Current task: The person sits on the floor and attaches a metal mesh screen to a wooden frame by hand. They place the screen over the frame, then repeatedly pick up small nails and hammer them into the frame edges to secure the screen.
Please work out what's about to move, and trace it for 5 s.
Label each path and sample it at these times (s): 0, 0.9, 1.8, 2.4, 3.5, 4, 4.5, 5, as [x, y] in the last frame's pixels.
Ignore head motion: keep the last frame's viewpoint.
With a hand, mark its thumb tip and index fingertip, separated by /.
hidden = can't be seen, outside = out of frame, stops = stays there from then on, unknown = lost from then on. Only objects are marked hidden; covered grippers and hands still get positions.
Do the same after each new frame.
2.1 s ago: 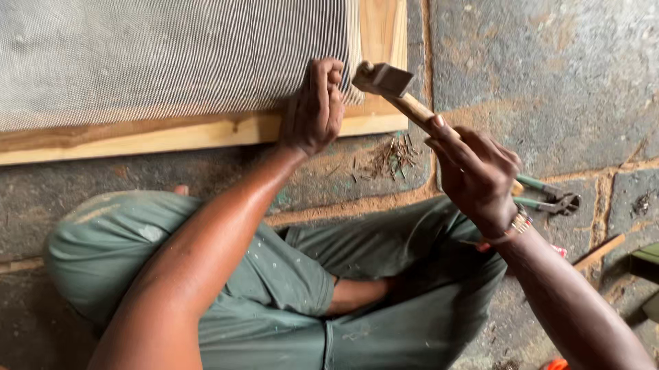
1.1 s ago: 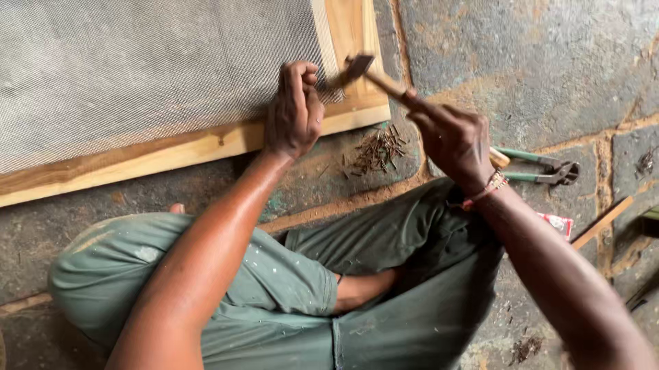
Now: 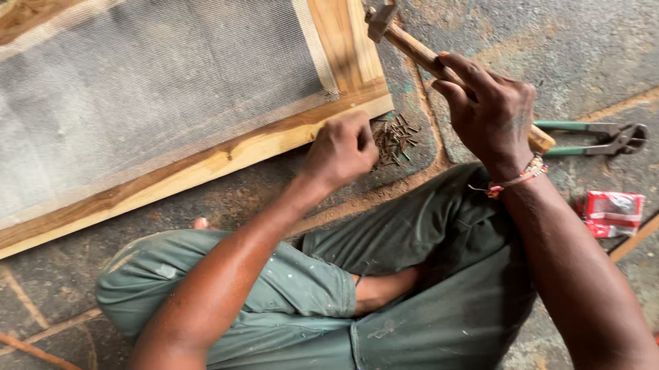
hammer with wooden handle: [445, 70] [445, 80] [443, 82] [444, 84] stops
small metal nail: hidden [305, 46] [313, 53] stops
left hand: [365, 139]/[362, 140] [306, 51]/[306, 38] [308, 55]/[313, 48] [311, 51]/[313, 26] [312, 52]/[315, 40] [312, 54]/[317, 42] [312, 53]/[317, 45] [312, 54]/[316, 48]
right hand: [439, 82]/[443, 64] [436, 91]/[441, 71] [434, 94]/[442, 71] [432, 94]/[441, 73] stops

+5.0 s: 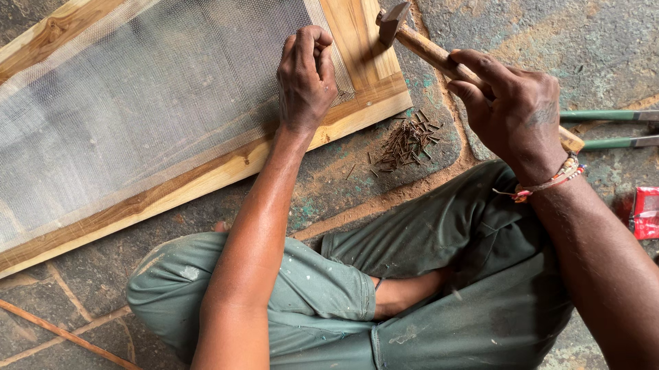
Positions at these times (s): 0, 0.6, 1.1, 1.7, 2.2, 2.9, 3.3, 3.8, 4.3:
hammer with wooden handle: [460, 72] [458, 71] [450, 70] [400, 77] [413, 55] [383, 65] [379, 71] [377, 77] [377, 68]
left hand: [324, 46]/[327, 40] [325, 47]/[327, 44] [327, 44]/[324, 41] [321, 47]/[313, 33] [343, 68]/outside [341, 73]/[313, 5] [338, 73]/[311, 4] [336, 73]/[309, 9] [332, 75]/[308, 6]
right hand: [453, 87]/[457, 60] [450, 86]/[456, 59] [441, 84]/[444, 54] [400, 88]/[399, 62] [418, 78]/[421, 54] [391, 77]/[390, 58] [391, 85]/[385, 59] [386, 92]/[370, 75] [388, 86]/[375, 65]

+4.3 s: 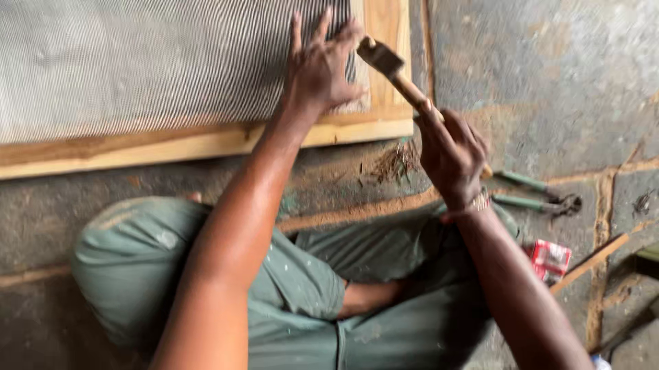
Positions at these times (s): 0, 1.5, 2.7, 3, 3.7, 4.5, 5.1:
hammer with wooden handle: [420, 101] [500, 88] [482, 86] [483, 84] [442, 94] [446, 93] [448, 93]
left hand: [355, 96]/[354, 34] [394, 136]/[400, 130] outside/[371, 0] outside/[372, 1] outside outside outside
right hand: [421, 117]/[422, 98] [486, 82]/[508, 62] [475, 89]/[487, 73] [476, 89]/[488, 72] [437, 104]/[435, 78] [437, 104]/[435, 79] [440, 103]/[440, 83]

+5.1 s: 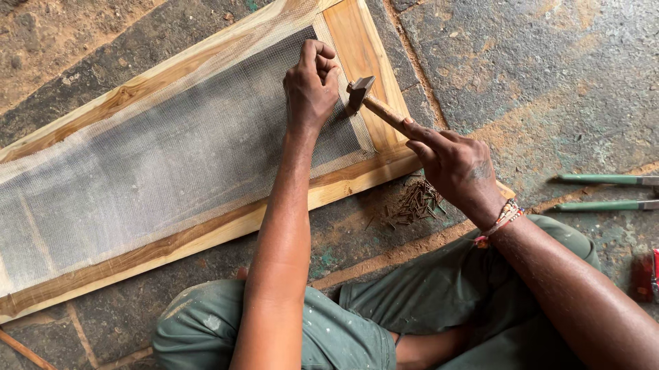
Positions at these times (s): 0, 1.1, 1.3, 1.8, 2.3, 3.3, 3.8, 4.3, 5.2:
hammer with wooden handle: [417, 134] [402, 100] [396, 99] [401, 103] [410, 105] [386, 100] [392, 97] [392, 90] [386, 102]
left hand: [331, 65]/[328, 56] [324, 68]/[326, 49] [327, 64]/[325, 45] [324, 64]/[324, 42] [357, 86]/[334, 49] [337, 70]/[338, 74] [351, 86]/[338, 47] [356, 93]/[338, 49] [334, 70]/[336, 68]
right hand: [411, 145]/[406, 127] [397, 114]/[396, 87] [391, 110]/[389, 85] [398, 110]/[397, 86] [428, 144]/[436, 130] [408, 141]/[407, 104] [413, 140]/[411, 105] [413, 136]/[415, 101] [408, 143]/[403, 108]

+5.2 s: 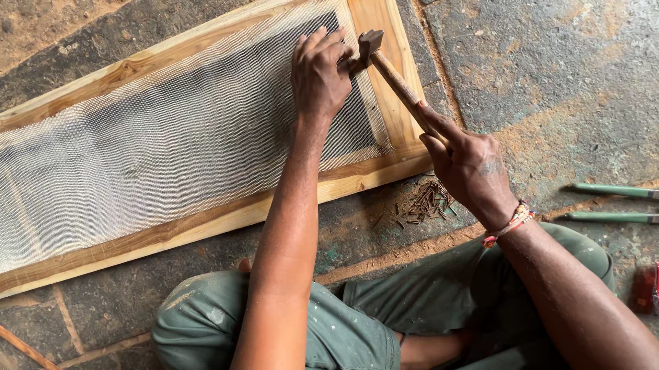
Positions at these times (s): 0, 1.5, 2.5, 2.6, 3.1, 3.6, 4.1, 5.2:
hammer with wooden handle: [405, 95] [399, 95] [403, 93] [406, 87] [406, 81] [405, 74] [481, 67] [516, 66]
left hand: [347, 58]/[349, 56] [361, 85]/[348, 43] [362, 82]/[348, 35] [361, 84]/[345, 39] [359, 81]/[345, 32] [356, 87]/[337, 26] [387, 90]/[390, 75] [419, 146]/[417, 144]
right hand: [424, 139]/[422, 102] [423, 141]/[423, 108] [426, 138]/[424, 105] [430, 137]/[427, 106] [427, 131]/[424, 102] [423, 130]/[424, 99] [474, 78]/[499, 42] [506, 80]/[524, 52]

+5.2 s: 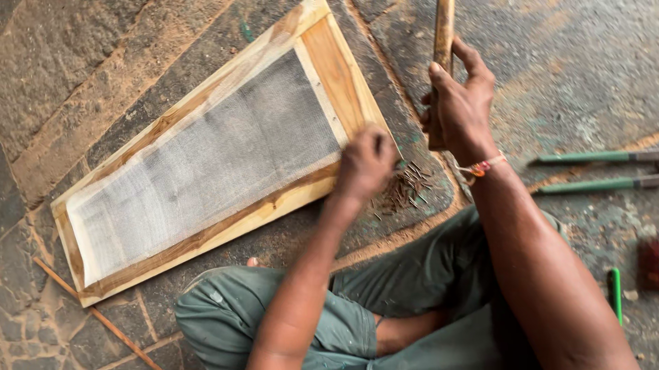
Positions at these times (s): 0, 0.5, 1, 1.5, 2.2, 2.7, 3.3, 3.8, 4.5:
hammer with wooden handle: [443, 51] [415, 52] [408, 54] [409, 55] [404, 57] [359, 51] [341, 59] [333, 58] [333, 61]
left hand: [381, 138]/[382, 138] [291, 43]/[291, 37] [291, 44]/[291, 36] [291, 45]/[287, 27] [294, 42]/[291, 33] [295, 42]/[288, 33] [305, 43]/[299, 45] [305, 46]/[301, 49] [298, 44]/[280, 38]
right hand: [432, 66]/[451, 37] [409, 70]/[426, 41] [401, 72]/[418, 45] [402, 74]/[419, 46] [397, 77]/[418, 47] [378, 91]/[375, 56] [358, 95]/[355, 60] [349, 92]/[344, 60] [357, 94]/[351, 66]

